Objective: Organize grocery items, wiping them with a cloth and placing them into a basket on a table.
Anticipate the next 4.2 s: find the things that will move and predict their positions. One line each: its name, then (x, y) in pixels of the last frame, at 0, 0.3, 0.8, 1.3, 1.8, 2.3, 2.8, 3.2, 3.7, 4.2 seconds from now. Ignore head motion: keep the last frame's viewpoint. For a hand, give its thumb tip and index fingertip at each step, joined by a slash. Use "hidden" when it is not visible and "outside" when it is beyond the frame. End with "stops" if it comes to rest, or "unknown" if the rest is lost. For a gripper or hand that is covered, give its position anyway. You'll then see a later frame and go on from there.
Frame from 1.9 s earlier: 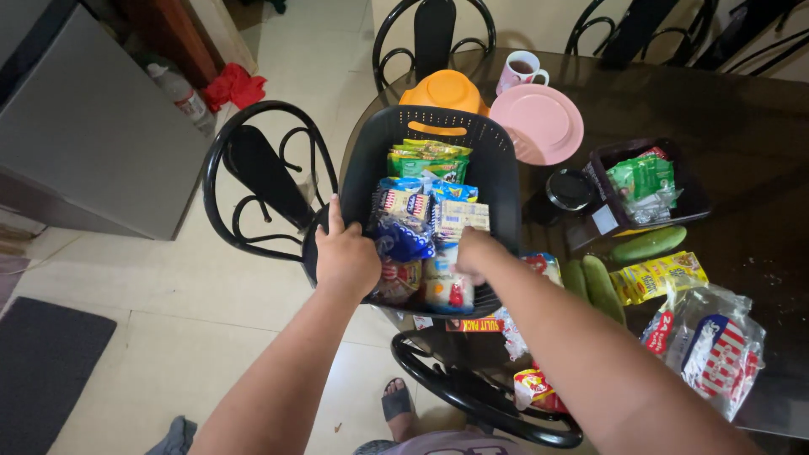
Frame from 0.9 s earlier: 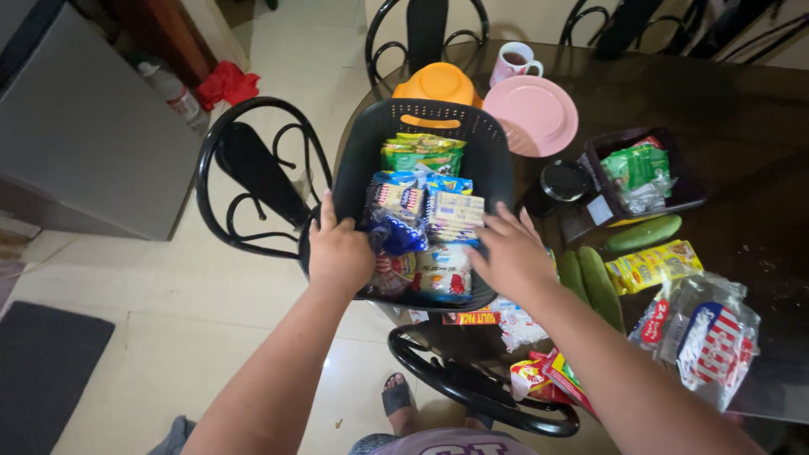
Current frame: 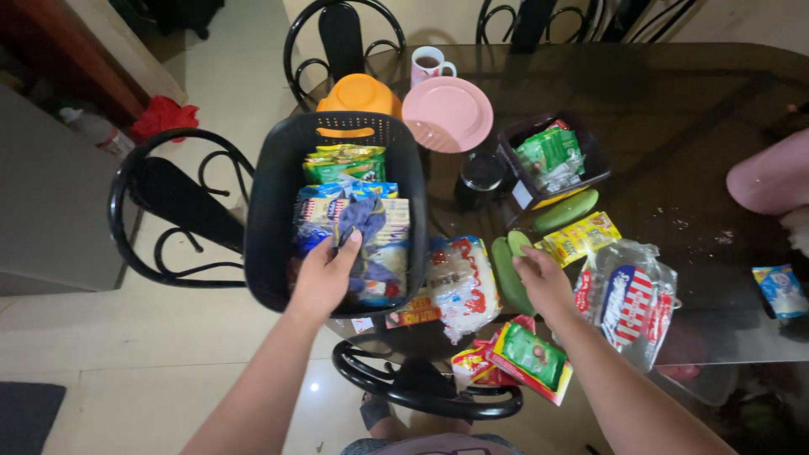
blue and yellow cloth: (362, 238) (415, 260) (446, 277) (452, 287) (505, 244) (540, 270) (425, 190) (473, 234) (456, 242) (432, 241)
bundle of yellow Magic Sarap sachets: (579, 239) (579, 239) (575, 241) (576, 239) (572, 240) (502, 228) (464, 283) (457, 309) (467, 272) (469, 256)
left hand: (356, 237)/(364, 237) (392, 243)/(408, 241) (425, 268)/(442, 274) (432, 280)/(449, 286) (507, 264)/(503, 248) (539, 296)/(545, 251) (410, 202)/(406, 182) (462, 270)/(470, 222) (462, 286)/(455, 241) (436, 267)/(434, 237)
right hand: (517, 260)/(523, 250) (536, 270)/(543, 258) (567, 246)/(565, 257) (575, 235)/(569, 242) (575, 262)/(570, 230) (512, 300)/(506, 292) (471, 321)/(463, 274) (455, 321)/(444, 280) (458, 312)/(462, 254) (472, 291)/(490, 220)

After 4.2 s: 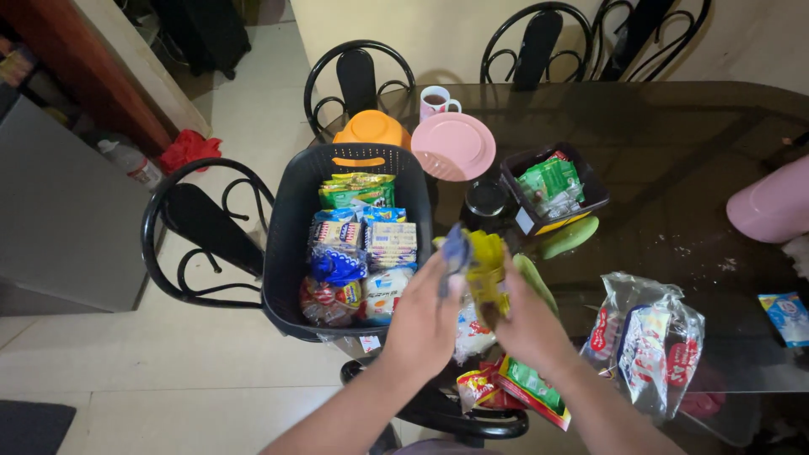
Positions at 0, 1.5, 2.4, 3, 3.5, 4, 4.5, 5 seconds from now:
blue and yellow cloth: (454, 255) (443, 222) (373, 296) (477, 237) (427, 303) (436, 238) (440, 324) (394, 258)
bundle of yellow Magic Sarap sachets: (487, 273) (495, 274) (497, 266) (496, 272) (513, 272) (469, 272) (491, 261) (429, 286)
left hand: (458, 279)/(455, 252) (431, 239)/(426, 197) (356, 278)/(379, 278) (486, 276)/(472, 231) (416, 269)/(431, 275) (446, 264)/(434, 234) (432, 309)/(432, 288) (403, 281)/(394, 264)
right hand: (489, 307)/(507, 239) (531, 268)/(495, 255) (530, 269)/(495, 253) (500, 259)/(469, 252) (562, 245)/(503, 228) (495, 273)/(455, 261) (510, 266)/(487, 258) (435, 296)/(425, 265)

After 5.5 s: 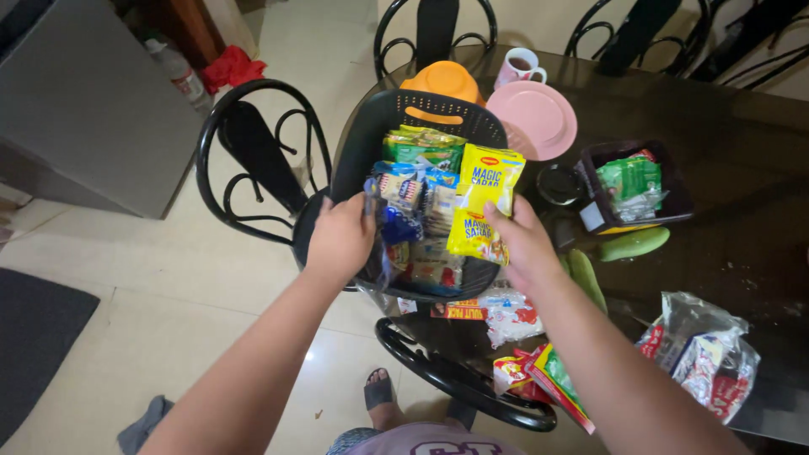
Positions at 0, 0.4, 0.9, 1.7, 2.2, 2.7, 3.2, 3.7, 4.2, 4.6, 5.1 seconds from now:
blue and yellow cloth: (372, 209) (376, 254) (383, 253) (384, 257) hidden hidden hidden (473, 239) (533, 279) (526, 303) (606, 259)
bundle of yellow Magic Sarap sachets: (484, 205) (437, 237) (433, 255) (447, 252) (434, 271) stops
green cucumber: (587, 281) (587, 281) (587, 281) (587, 281) (587, 281) (587, 281) (587, 281) (587, 281) (595, 301) (604, 301) (599, 329)
left hand: (370, 209)/(367, 205) (362, 239)/(362, 240) (365, 238)/(366, 240) (369, 238)/(368, 241) (366, 237)/(368, 236) (366, 238)/(368, 240) (390, 235)/(388, 234) (471, 213)/(467, 211) (525, 253)/(529, 249) (508, 280)/(515, 276) (601, 274)/(599, 259)
right hand: (491, 203)/(483, 190) (446, 240)/(454, 218) (445, 258)/(448, 247) (451, 244)/(436, 228) (436, 265)/(442, 247) (464, 270)/(451, 263) (496, 244)/(488, 225) (607, 306)/(613, 288) (599, 318)/(623, 310) (607, 316)/(610, 317) (633, 339)/(604, 326)

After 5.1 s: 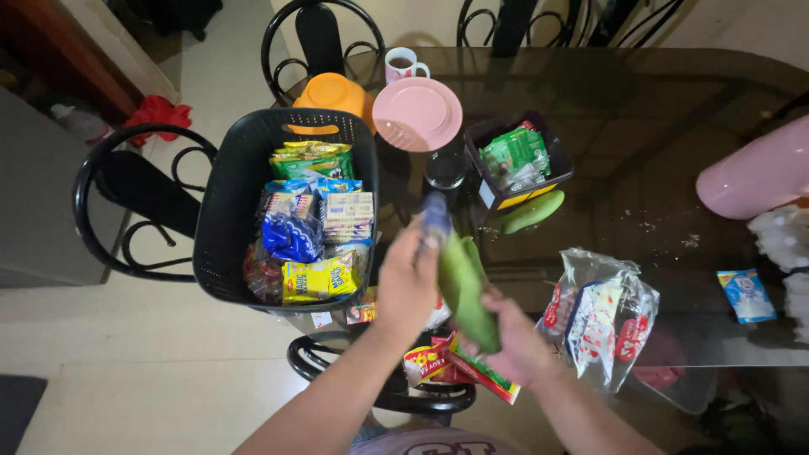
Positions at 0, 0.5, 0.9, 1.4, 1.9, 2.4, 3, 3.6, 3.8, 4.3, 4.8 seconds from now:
blue and yellow cloth: (435, 225) (431, 280) (320, 226) (349, 241) (299, 200) (321, 227) (250, 233) (256, 250) (260, 251) (267, 203) (318, 245)
green cucumber: (466, 293) (411, 247) (325, 283) (345, 226) (321, 238) (326, 207) (289, 184) (289, 230) (292, 231) (297, 235) (297, 235)
left hand: (430, 240)/(431, 227) (424, 323)/(427, 295) (321, 247)/(340, 229) (351, 269)/(331, 231) (308, 229)/(308, 198) (329, 257)/(317, 222) (247, 242)/(241, 226) (245, 261)/(242, 262) (247, 261)/(243, 262) (262, 207)/(270, 203) (285, 222)/(319, 214)
right hand: (488, 295)/(465, 289) (478, 262)/(418, 277) (367, 280)/(332, 302) (400, 241)/(388, 232) (355, 243)/(344, 227) (359, 211)/(343, 207) (308, 194)/(322, 172) (319, 249)/(316, 219) (324, 246)/(324, 219) (387, 186)/(394, 170) (465, 276)/(487, 253)

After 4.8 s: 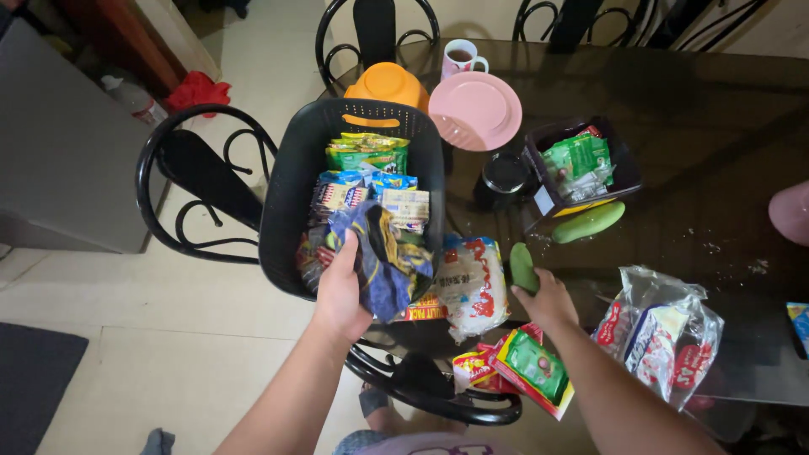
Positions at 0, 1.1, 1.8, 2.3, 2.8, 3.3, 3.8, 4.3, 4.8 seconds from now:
blue and yellow cloth: (382, 257) (479, 304) (404, 248) (506, 264) (515, 242) (495, 322) (490, 254) (492, 283) (425, 232)
green cucumber: (525, 274) (506, 303) (460, 286) (462, 241) (485, 315) (560, 264) (490, 311) (499, 240) (472, 284)
left hand: (352, 232)/(384, 223) (459, 247)/(502, 255) (415, 259)/(453, 244) (505, 331)/(493, 260) (492, 284)/(494, 222) (461, 283)/(463, 271) (455, 235)/(476, 219) (469, 312)/(463, 261) (397, 245)/(403, 207)
right hand: (513, 290)/(537, 267) (503, 344)/(521, 286) (486, 276)/(444, 301) (508, 285)/(469, 272) (513, 276)/(465, 258) (578, 259)/(546, 247) (513, 271)/(480, 270) (519, 268)/(487, 249) (490, 279)/(480, 259)

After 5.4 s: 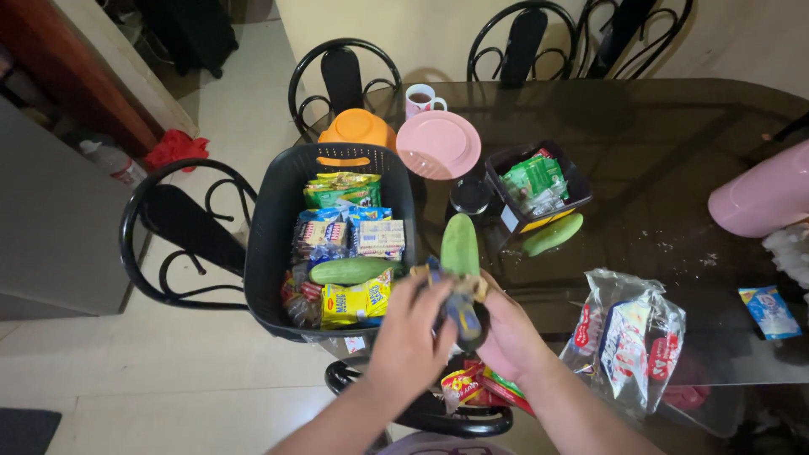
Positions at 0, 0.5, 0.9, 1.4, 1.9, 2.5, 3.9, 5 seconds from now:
blue and yellow cloth: (460, 301) (440, 253) (452, 312) (424, 292) (452, 280) (457, 297) (241, 270) (241, 276)
green cucumber: (460, 263) (448, 323) (477, 256) (498, 251) (491, 261) (489, 265) (325, 239) (304, 276)
left hand: (450, 321)/(446, 280) (432, 272)/(430, 236) (452, 359)/(465, 322) (404, 313)/(400, 279) (440, 299)/(440, 261) (458, 324)/(451, 274) (234, 282)/(220, 267) (221, 288)/(227, 272)
right hand: (475, 280)/(455, 266) (467, 290)/(436, 286) (498, 235)/(456, 242) (519, 228)/(456, 232) (514, 237)/(463, 227) (512, 247)/(467, 232) (323, 259)/(337, 233) (333, 240)/(335, 248)

